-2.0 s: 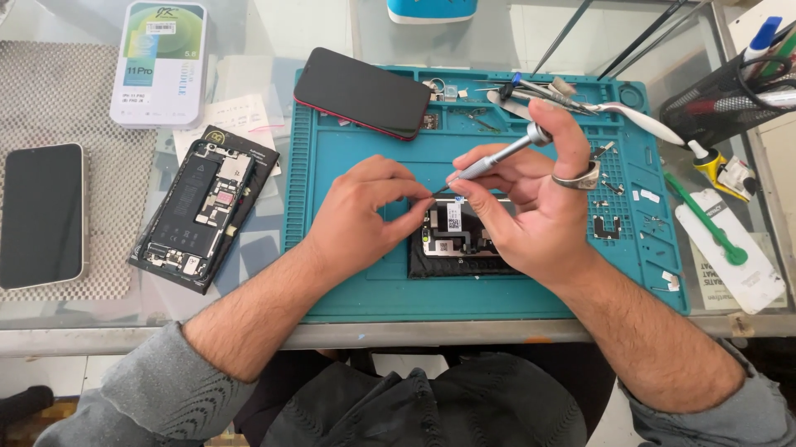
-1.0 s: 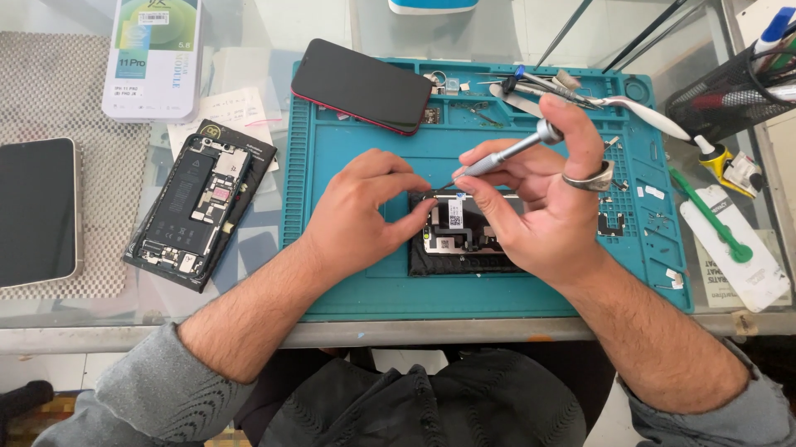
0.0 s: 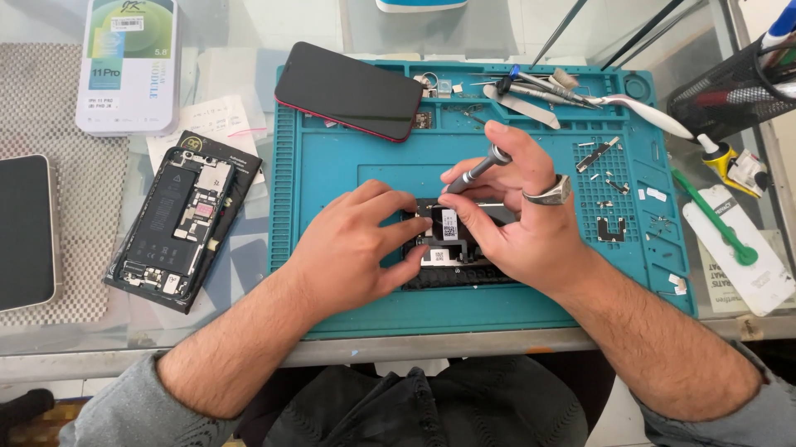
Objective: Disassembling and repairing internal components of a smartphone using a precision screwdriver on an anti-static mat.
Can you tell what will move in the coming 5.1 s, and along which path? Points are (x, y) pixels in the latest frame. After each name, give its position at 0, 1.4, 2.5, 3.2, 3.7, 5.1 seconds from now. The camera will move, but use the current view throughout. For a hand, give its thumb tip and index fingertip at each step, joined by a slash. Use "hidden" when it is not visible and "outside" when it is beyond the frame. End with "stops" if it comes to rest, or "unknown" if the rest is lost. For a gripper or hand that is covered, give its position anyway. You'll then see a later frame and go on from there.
silver precision screwdriver: (473, 175) (457, 184) stops
right hand: (451, 203)/(489, 133) (439, 202)/(459, 155) (453, 199)/(460, 157) (449, 198)/(460, 154) (443, 203)/(462, 159) (439, 208)/(457, 154)

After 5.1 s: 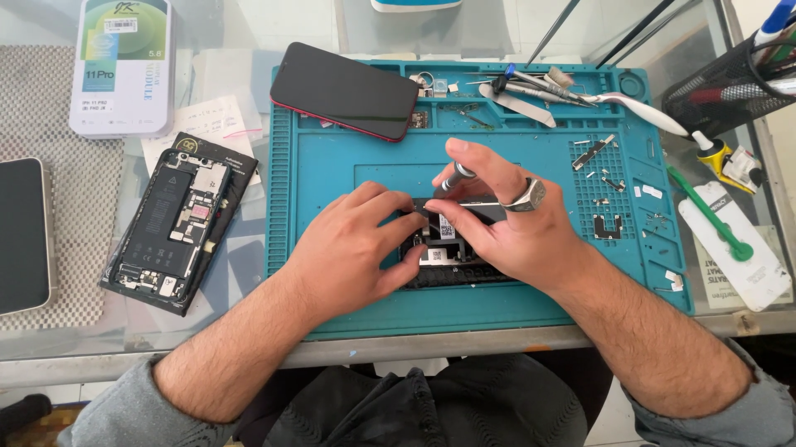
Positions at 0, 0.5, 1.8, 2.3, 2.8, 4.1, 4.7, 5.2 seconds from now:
silver precision screwdriver: (451, 181) (526, 118) (506, 122) (504, 122) (477, 145) (458, 178) (443, 184) (442, 185)
left hand: (422, 244)/(423, 223) (421, 243)/(419, 222) (396, 214)/(389, 211) (396, 214)/(388, 209) (394, 216)/(390, 208) (413, 261)/(418, 229) stops
right hand: (437, 207)/(455, 153) (491, 144)/(563, 60) (487, 149)/(522, 66) (483, 153)/(521, 69) (464, 168)/(497, 92) (438, 204)/(479, 127) (437, 201)/(459, 136) (436, 202)/(453, 137)

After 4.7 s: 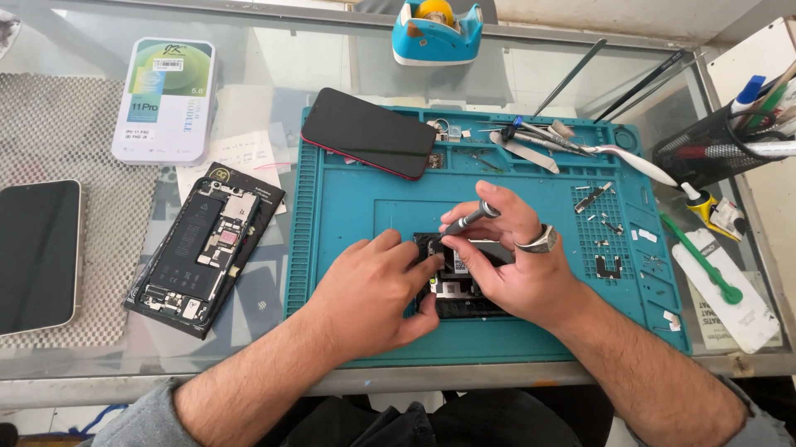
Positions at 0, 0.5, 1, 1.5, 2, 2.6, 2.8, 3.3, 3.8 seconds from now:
silver precision screwdriver: (463, 222) (461, 223) (458, 222) (457, 224) (458, 227) (456, 224) (483, 205) (493, 254) (485, 235)
black phone screen assembly with white labels: (468, 273) (468, 273) (468, 274) (470, 275) (470, 274) (470, 274) (476, 272) (484, 269) (474, 252)
left hand: (431, 296)/(435, 264) (429, 297)/(435, 264) (428, 297)/(435, 264) (430, 298)/(436, 262) (430, 297)/(435, 264) (428, 297)/(435, 264) (430, 290)/(433, 261) (414, 260)/(404, 257) (437, 253)/(426, 208)
right hand: (454, 237)/(481, 180) (454, 237)/(475, 181) (449, 238)/(469, 187) (449, 235)/(459, 190) (451, 236)/(453, 198) (446, 237)/(453, 193) (472, 226)/(507, 162) (475, 319)/(468, 232) (467, 295)/(472, 221)

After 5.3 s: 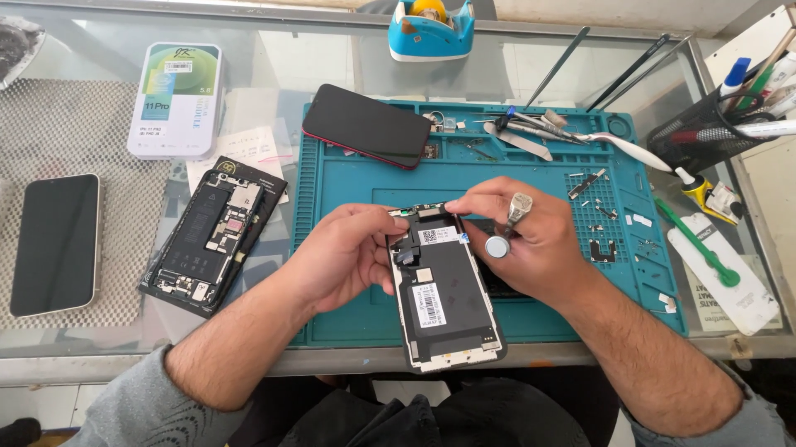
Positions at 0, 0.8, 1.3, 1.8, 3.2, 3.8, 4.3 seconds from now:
silver precision screwdriver: (500, 243) (510, 256) (548, 221) (559, 240) (555, 250) (556, 251) (556, 257)
black phone screen assembly with white labels: (443, 288) (437, 294) (438, 276) (445, 237) (445, 228) stops
left hand: (401, 228)/(421, 241) (401, 230)/(416, 244) (413, 231)/(427, 247) (416, 227)/(437, 227) (415, 232)/(438, 218) stops
right hand: (456, 214)/(447, 205) (456, 222)/(461, 212) (491, 218)/(478, 187) (474, 231)/(473, 218) (480, 230)/(480, 225) (478, 227)/(478, 222) (480, 240)/(480, 226)

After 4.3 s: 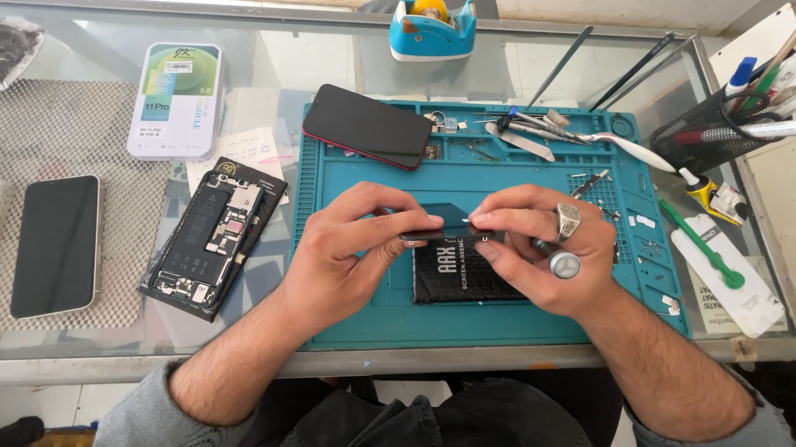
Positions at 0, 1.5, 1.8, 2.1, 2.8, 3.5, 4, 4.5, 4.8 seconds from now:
silver precision screwdriver: (558, 261) (535, 228) (531, 236) (528, 228) (513, 212) (509, 148) (547, 121) (561, 126) (561, 126)
black phone screen assembly with white labels: (449, 228) (436, 247) (431, 255) (431, 257) (426, 249) (419, 246) (419, 243) (428, 250) (430, 255)
left hand: (410, 232)/(436, 221) (414, 227)/(429, 216) (408, 226)/(422, 215) (409, 221)/(424, 214) (403, 209)/(418, 205) (388, 198)/(409, 199) (387, 196)/(405, 195) (386, 196)/(413, 191) (385, 202)/(412, 194)
right hand: (481, 243)/(482, 228) (474, 217)/(473, 208) (470, 220)/(468, 218) (471, 218)/(462, 212) (465, 230)/(450, 215) (527, 181)/(502, 161) (569, 133)/(559, 119) (485, 192)/(470, 170) (460, 309)/(426, 261)

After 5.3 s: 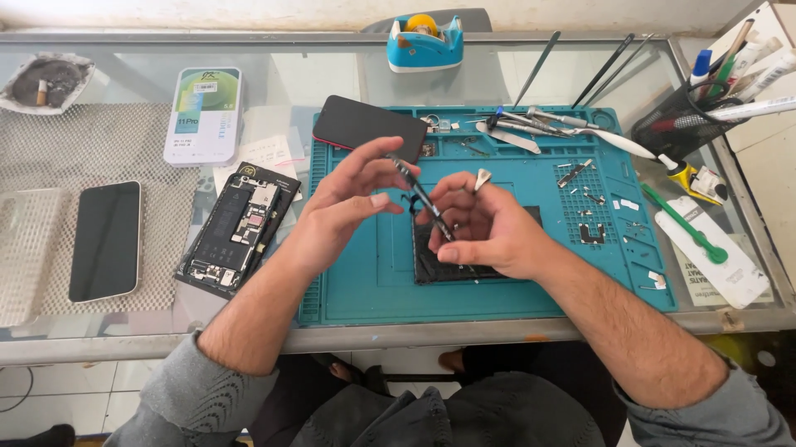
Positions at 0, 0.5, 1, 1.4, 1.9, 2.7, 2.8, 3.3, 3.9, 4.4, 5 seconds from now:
black phone screen assembly with white labels: (427, 205) (458, 165) (463, 160) (477, 148) (557, 103) (549, 110) (548, 108) (524, 115) (484, 169) (476, 184) (499, 208)
opened phone body with exposed battery: (234, 231) (234, 231) (244, 220) (291, 217) (462, 234) (481, 239) stops
left hand: (386, 198)/(400, 144) (263, 186)/(224, 156) (280, 238)/(211, 219) (337, 240)/(267, 190) (441, 200)/(430, 209) (443, 230)/(434, 185) (465, 265)/(433, 184) (456, 281)/(430, 217) (437, 189)/(443, 173) (428, 159)/(409, 138) (482, 216)/(481, 196)
right hand: (441, 261)/(433, 200) (458, 197)/(458, 158) (463, 190)/(461, 156) (478, 172)/(473, 144) (560, 118)/(546, 119) (551, 121)/(535, 118) (548, 123)/(536, 118) (534, 130)/(515, 141) (518, 207)/(496, 172) (517, 213)/(494, 186) (510, 228)/(496, 193)

